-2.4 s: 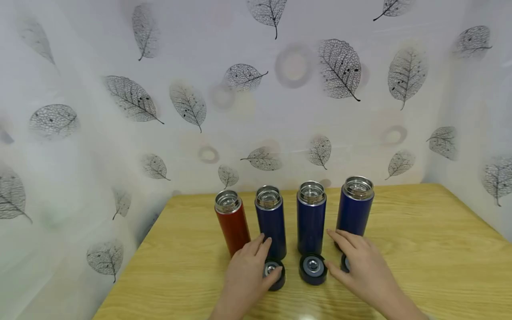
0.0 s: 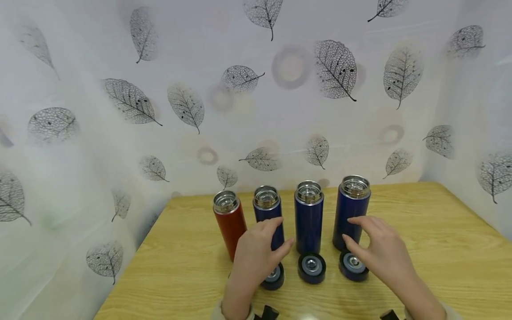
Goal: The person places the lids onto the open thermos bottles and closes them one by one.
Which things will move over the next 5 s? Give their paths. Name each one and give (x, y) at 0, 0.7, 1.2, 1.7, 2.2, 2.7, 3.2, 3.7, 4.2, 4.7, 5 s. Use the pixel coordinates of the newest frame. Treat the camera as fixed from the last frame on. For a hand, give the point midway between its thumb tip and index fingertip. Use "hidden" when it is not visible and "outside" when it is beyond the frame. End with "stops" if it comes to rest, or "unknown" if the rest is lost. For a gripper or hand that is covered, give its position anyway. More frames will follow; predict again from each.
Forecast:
right hand: (347, 230) (342, 235) (340, 239) (339, 243) (339, 248) (340, 249) (340, 253) (340, 256) (342, 262) (341, 266) (341, 268)

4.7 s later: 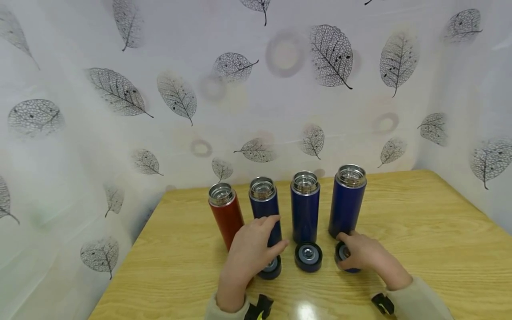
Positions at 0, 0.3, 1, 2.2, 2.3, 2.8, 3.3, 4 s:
blue thermos lid: (348, 257) (348, 257) (348, 257) (352, 243) (353, 242) (354, 238) (358, 232) (367, 224)
left hand: (284, 230) (285, 230) (287, 233) (287, 233) (287, 234) (290, 237) stops
right hand: (337, 255) (337, 257) (339, 257) (344, 245) (346, 244) (347, 240) (350, 234) (360, 227)

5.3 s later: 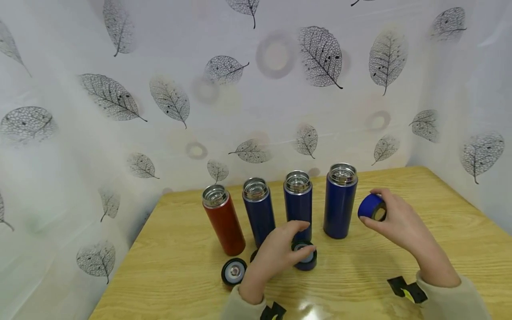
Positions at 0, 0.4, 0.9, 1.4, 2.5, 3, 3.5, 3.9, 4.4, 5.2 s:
blue thermos lid: (372, 209) (376, 206) (381, 204) (385, 202) (388, 197) (389, 194) (392, 192) (392, 189) stops
left hand: (313, 236) (327, 227) (339, 213) (338, 206) (340, 206) (342, 208) (343, 212) (339, 205) stops
right hand: (367, 206) (371, 203) (377, 200) (383, 199) (388, 195) (391, 192) (394, 190) (395, 187) stops

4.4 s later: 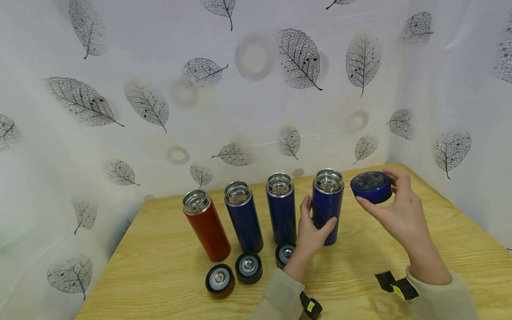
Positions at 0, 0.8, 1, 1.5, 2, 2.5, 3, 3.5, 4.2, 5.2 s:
blue thermos lid: (371, 188) (372, 186) (373, 185) (375, 181) (368, 183) (356, 188) (349, 192) (348, 194) (345, 199) (344, 200)
blue thermos bottle: (326, 208) (325, 210) (325, 211) (331, 215) (336, 225) (339, 234) stops
left hand: (321, 205) (322, 207) (323, 207) (329, 211) (335, 220) (338, 227) (338, 217) (338, 217) (337, 217) (339, 206)
right hand: (373, 185) (373, 185) (373, 184) (378, 181) (372, 184) (360, 189) (352, 193) (351, 195) (347, 204) (342, 195)

